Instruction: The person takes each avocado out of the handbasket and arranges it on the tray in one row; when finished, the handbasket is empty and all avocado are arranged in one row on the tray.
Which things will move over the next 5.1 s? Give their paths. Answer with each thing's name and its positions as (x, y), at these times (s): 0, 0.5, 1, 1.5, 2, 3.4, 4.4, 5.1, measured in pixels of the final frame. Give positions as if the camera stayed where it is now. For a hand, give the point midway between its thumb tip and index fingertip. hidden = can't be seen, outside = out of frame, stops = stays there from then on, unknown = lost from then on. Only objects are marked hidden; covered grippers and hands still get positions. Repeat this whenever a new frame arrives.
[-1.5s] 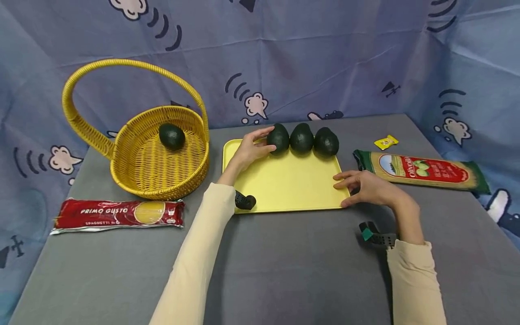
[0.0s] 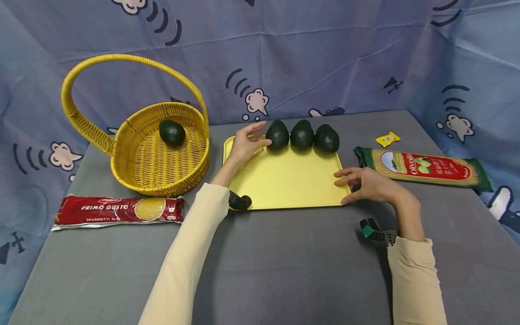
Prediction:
left hand: (278, 133) (269, 145) (212, 138) (175, 117) (179, 117) (187, 121) (181, 118) (176, 122)

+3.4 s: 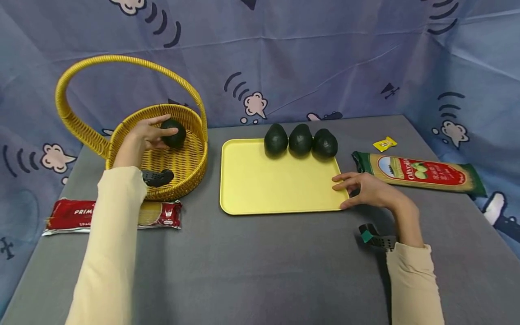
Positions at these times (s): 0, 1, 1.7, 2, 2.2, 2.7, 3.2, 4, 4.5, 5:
dark green avocado: (173, 134) (169, 130) (168, 134) (180, 135) (197, 137) (235, 144) (254, 158) (252, 150) (253, 145) hidden
left hand: (184, 123) (178, 121) (175, 125) (186, 128) (203, 130) (242, 137) (265, 152) (263, 144) (259, 137) unknown

